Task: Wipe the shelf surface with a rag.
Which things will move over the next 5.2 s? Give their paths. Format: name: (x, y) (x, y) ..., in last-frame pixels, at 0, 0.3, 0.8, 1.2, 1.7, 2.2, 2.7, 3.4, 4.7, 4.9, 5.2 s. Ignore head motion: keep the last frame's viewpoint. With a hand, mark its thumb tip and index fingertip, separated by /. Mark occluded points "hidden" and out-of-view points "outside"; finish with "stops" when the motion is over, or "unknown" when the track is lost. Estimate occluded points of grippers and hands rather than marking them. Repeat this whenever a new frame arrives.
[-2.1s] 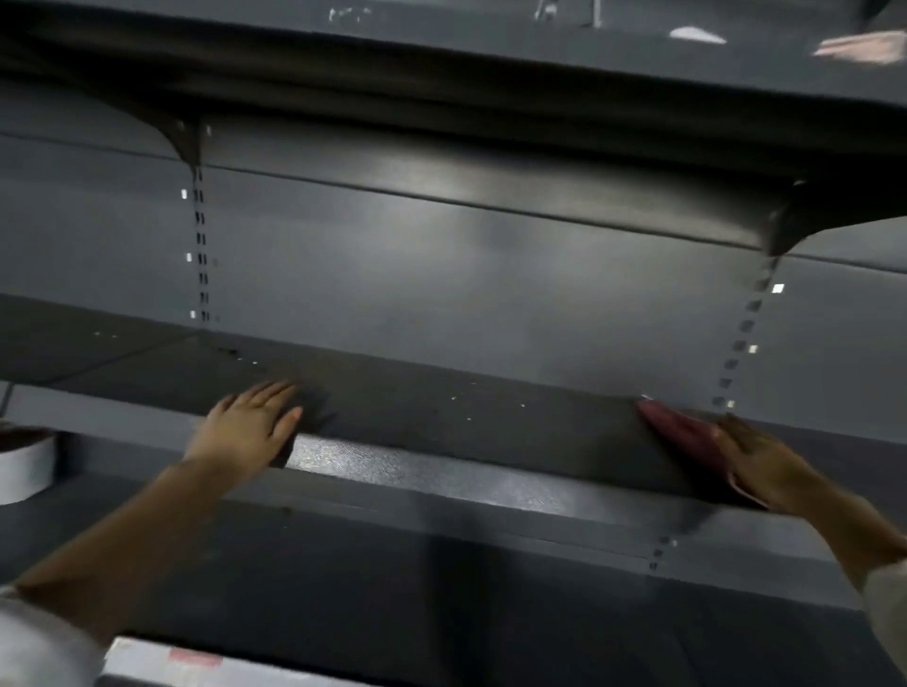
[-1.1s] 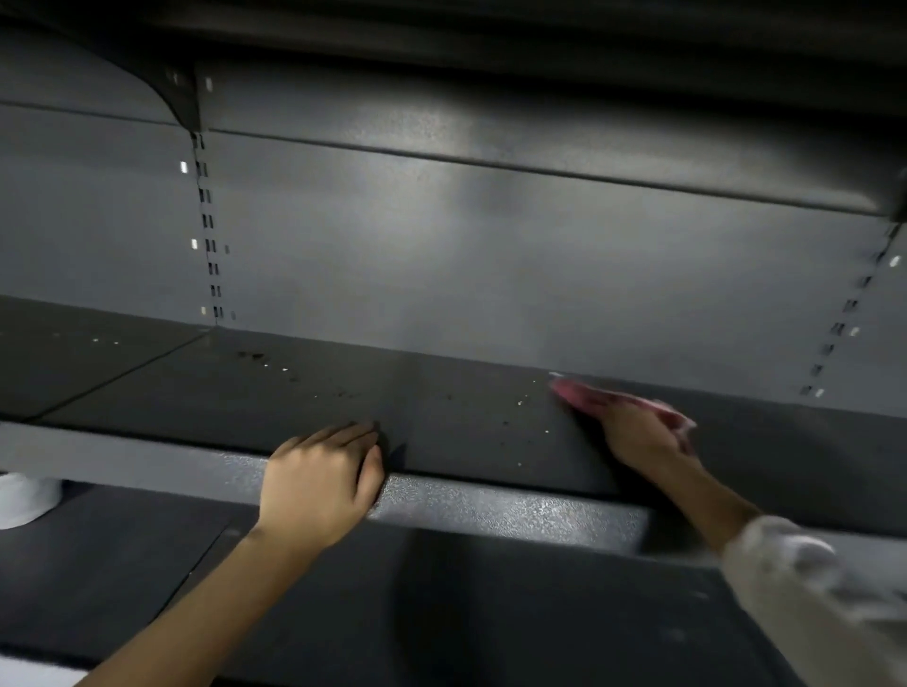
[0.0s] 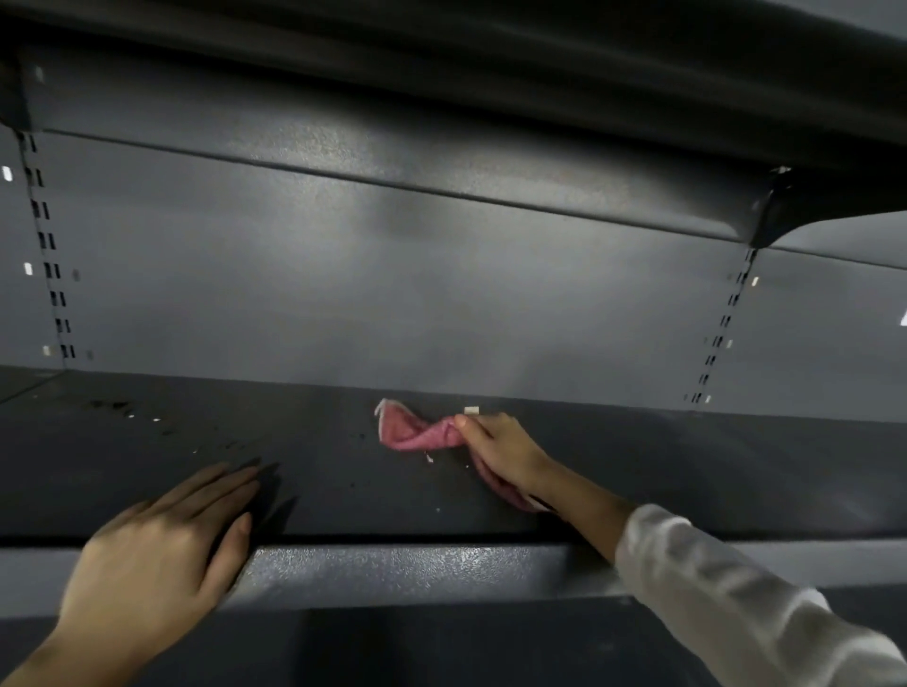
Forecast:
pink rag: (432, 435) (643, 429) (392, 434) (615, 444) (364, 405) (562, 440) (334, 435) (402, 429) (179, 429) (305, 411) (349, 445)
crumbs and debris: (429, 460) (422, 463) (422, 463) (422, 463) (422, 463) (422, 463) (422, 463) (422, 463) (188, 487) (166, 487) (166, 487)
left hand: (256, 491)/(254, 498) (257, 490)/(255, 498) (246, 512)/(256, 497) (194, 482)/(209, 508) (194, 516)/(201, 513) (106, 486)/(136, 501) (79, 491)/(129, 507) (39, 485)/(86, 501) outside/(6, 498) outside outside
right hand: (459, 416)/(462, 453) (645, 430)/(640, 429) (399, 437)/(403, 455) (594, 423)/(599, 431) (384, 408)/(378, 426) (566, 433)/(568, 426) (337, 454)/(338, 445) (400, 445)/(401, 425) (186, 401)/(183, 409) (301, 374)/(257, 388) (328, 450)/(322, 432)

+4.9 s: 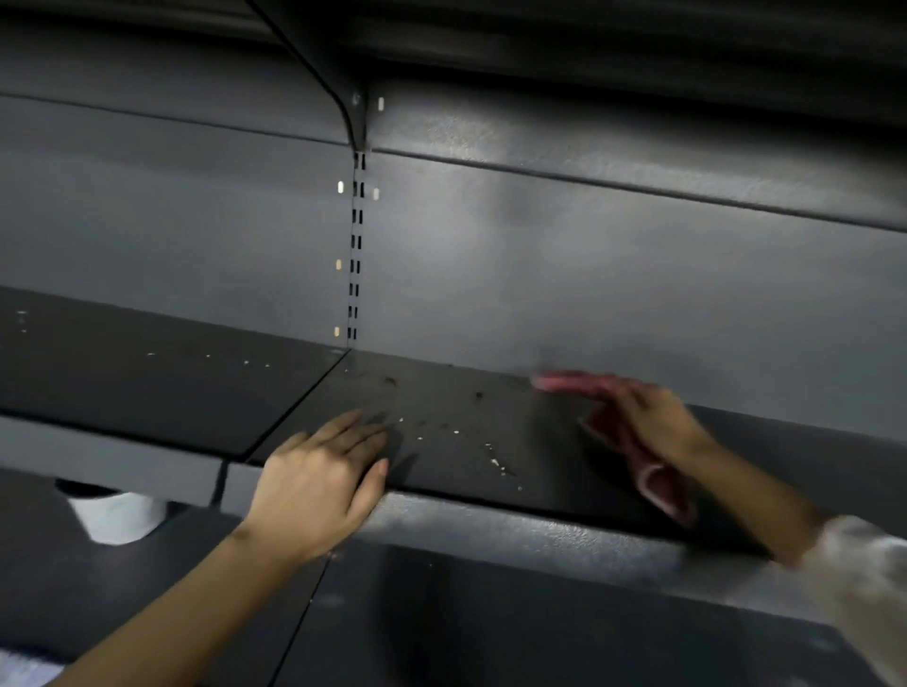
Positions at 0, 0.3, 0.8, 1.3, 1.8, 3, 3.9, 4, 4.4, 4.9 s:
pink rag: (612, 411) (643, 446) (425, 396) (490, 371) (442, 378) (476, 387) (412, 362) (450, 371) (281, 354) (399, 379)
crumbs and debris: (496, 463) (496, 463) (363, 419) (192, 361) (192, 361) (192, 361) (192, 361) (192, 361) (207, 369) outside
left hand: (379, 461)/(374, 457) (279, 451)/(286, 452) (260, 452)/(271, 450) (256, 456)/(274, 451) (248, 454)/(267, 451) (144, 449)/(170, 447) (158, 431)/(171, 438) (158, 432)/(173, 438) (157, 430)/(170, 439) (122, 434)/(141, 439)
right hand: (610, 376)/(561, 384) (625, 448)/(601, 429) (440, 382)/(432, 371) (486, 381)/(491, 378) (450, 355)/(448, 359) (472, 371)/(472, 362) (426, 360)/(412, 345) (456, 374)/(451, 362) (290, 356)/(292, 361) (400, 350)/(409, 352)

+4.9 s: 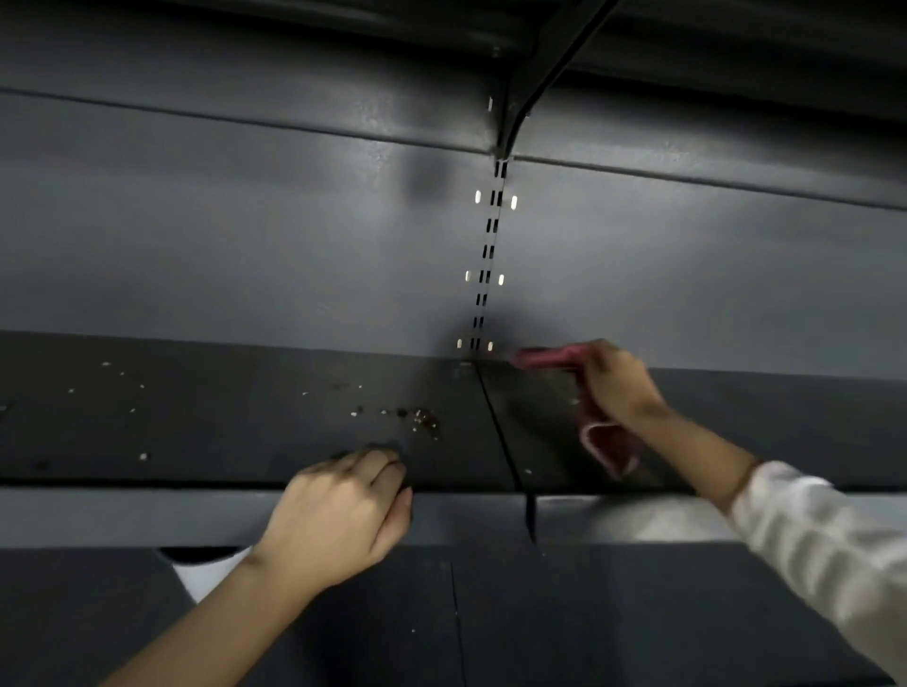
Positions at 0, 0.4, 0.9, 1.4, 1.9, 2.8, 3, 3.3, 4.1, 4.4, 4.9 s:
pink rag: (584, 385) (513, 415) (435, 386) (342, 377) (481, 405) (451, 382) (445, 364) (240, 361) (361, 353) (227, 396) (408, 394)
crumbs and debris: (415, 418) (415, 418) (415, 418) (415, 418) (415, 418) (415, 418) (415, 418) (415, 418) (415, 418) (176, 423) (139, 439)
left hand: (403, 486)/(390, 487) (285, 470)/(289, 497) (239, 477)/(230, 494) (239, 472)/(230, 498) (185, 483)/(193, 492) (137, 460)/(143, 474) (151, 465)/(155, 478) (149, 467)/(151, 479) (122, 470)/(132, 475) (115, 467)/(115, 482) outside
right hand: (591, 357)/(581, 358) (509, 442)/(517, 446) (447, 387)/(439, 366) (345, 387)/(351, 389) (473, 419)/(481, 407) (448, 364)/(439, 354) (431, 380)/(441, 362) (243, 378)/(244, 374) (364, 367)/(340, 353) (258, 391)/(230, 395) (399, 425)/(408, 402)

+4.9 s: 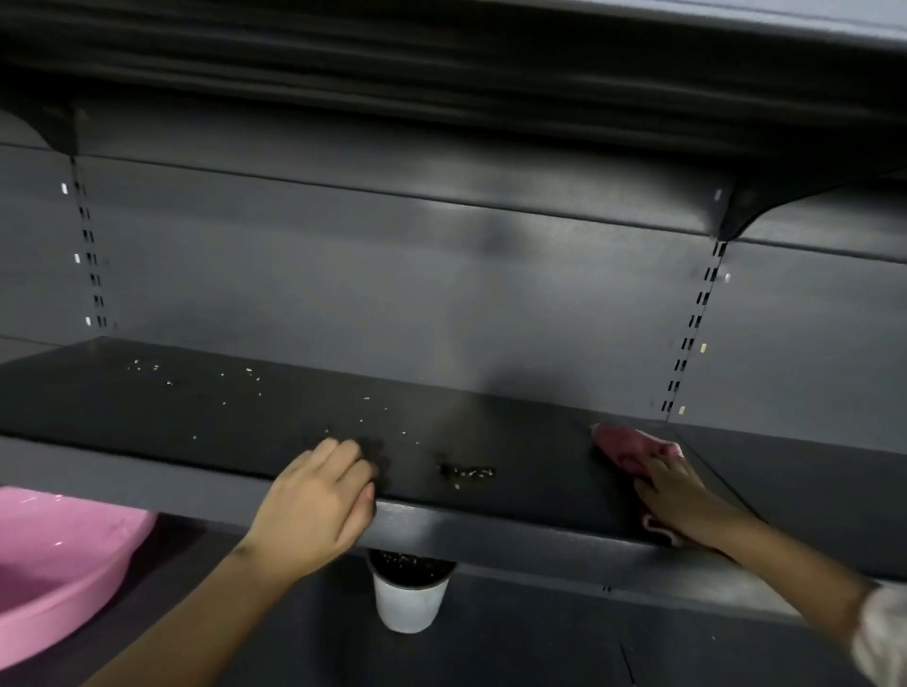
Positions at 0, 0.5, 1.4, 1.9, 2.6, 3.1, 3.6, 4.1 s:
pink rag: (635, 452) (433, 421) (377, 412) (459, 402) (365, 377) (359, 409) (340, 399) (347, 420)
crumbs and debris: (466, 472) (466, 472) (268, 422) (161, 385) stops
left hand: (369, 481)/(361, 488) (338, 496)/(328, 508) (251, 472)/(241, 490) (203, 451)/(192, 469) (209, 449)/(193, 469) (209, 449)/(193, 471) (163, 437)/(148, 460) (11, 412)/(0, 437)
right hand: (634, 481)/(628, 459) (432, 446)/(436, 425) (352, 457)/(381, 424) (453, 406)/(453, 388) (382, 380)/(368, 364) (355, 412)/(362, 396) (345, 389)/(331, 363) (334, 439)/(361, 434)

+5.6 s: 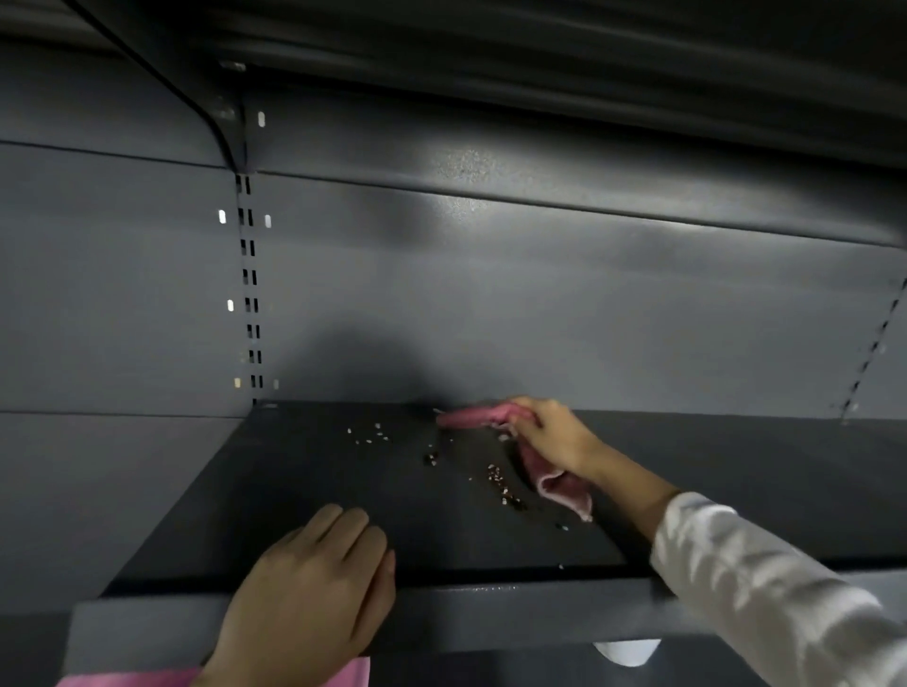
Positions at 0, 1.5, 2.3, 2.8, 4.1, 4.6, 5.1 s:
pink rag: (514, 428) (496, 453) (455, 420) (441, 412) (379, 465) (557, 462) (386, 466)
crumbs and debris: (502, 487) (472, 490) (445, 496) (445, 496) (416, 519) (434, 529) (396, 508)
left hand: (384, 547)/(359, 577) (389, 550)/(360, 585) (320, 554)/(297, 591) (277, 549)/(257, 583) (275, 550)/(255, 585) (275, 550)/(255, 590) (278, 555)/(256, 595)
right hand: (510, 412)/(494, 406) (498, 484)/(506, 454) (467, 439)/(454, 421) (445, 404)/(430, 402) (407, 446)/(357, 448) (577, 493)/(560, 448) (425, 485)/(397, 454)

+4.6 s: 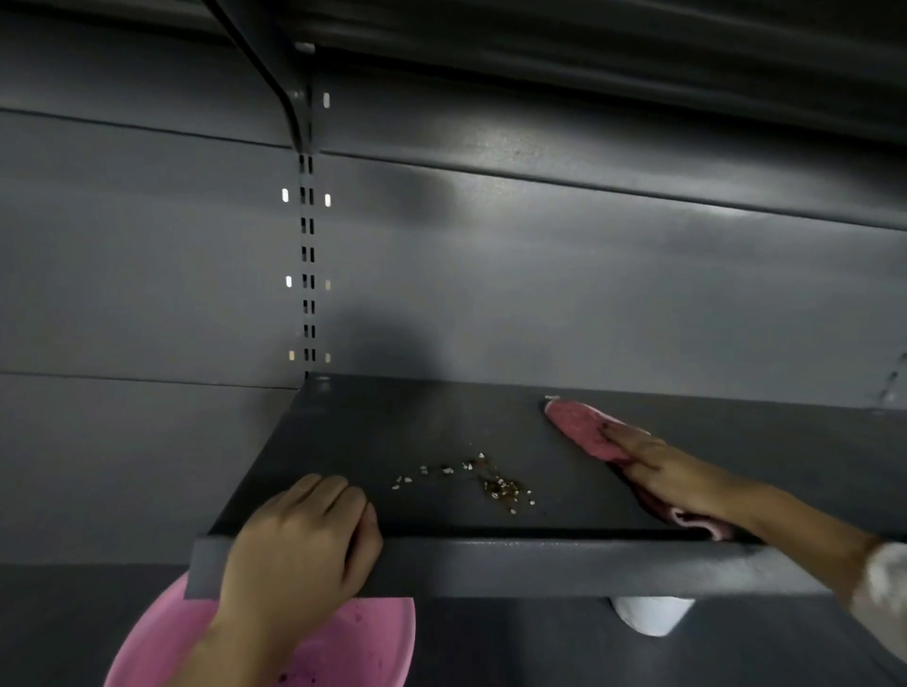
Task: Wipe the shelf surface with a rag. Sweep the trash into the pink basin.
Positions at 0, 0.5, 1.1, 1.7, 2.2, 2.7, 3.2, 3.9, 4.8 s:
pink rag: (599, 436) (441, 434) (578, 415) (542, 419) (519, 435) (510, 411) (403, 457) (437, 447) (526, 448)
crumbs and debris: (500, 487) (451, 473) (456, 484) (456, 484) (456, 484) (456, 484) (437, 494) (438, 491) (445, 483)
left hand: (360, 499)/(341, 535) (362, 504)/(342, 540) (310, 502)/(292, 528) (315, 499)/(295, 532) (316, 498)/(300, 530) (310, 505)/(293, 533) (308, 507)/(293, 534) (303, 508)/(288, 541) (167, 609)/(147, 570)
right hand: (620, 466)/(602, 424) (479, 452)/(450, 424) (589, 431)/(572, 412) (549, 405)/(534, 392) (526, 454)/(533, 437) (512, 402)/(517, 398) (435, 437)/(398, 440) (473, 446)/(437, 424) (512, 507)/(518, 437)

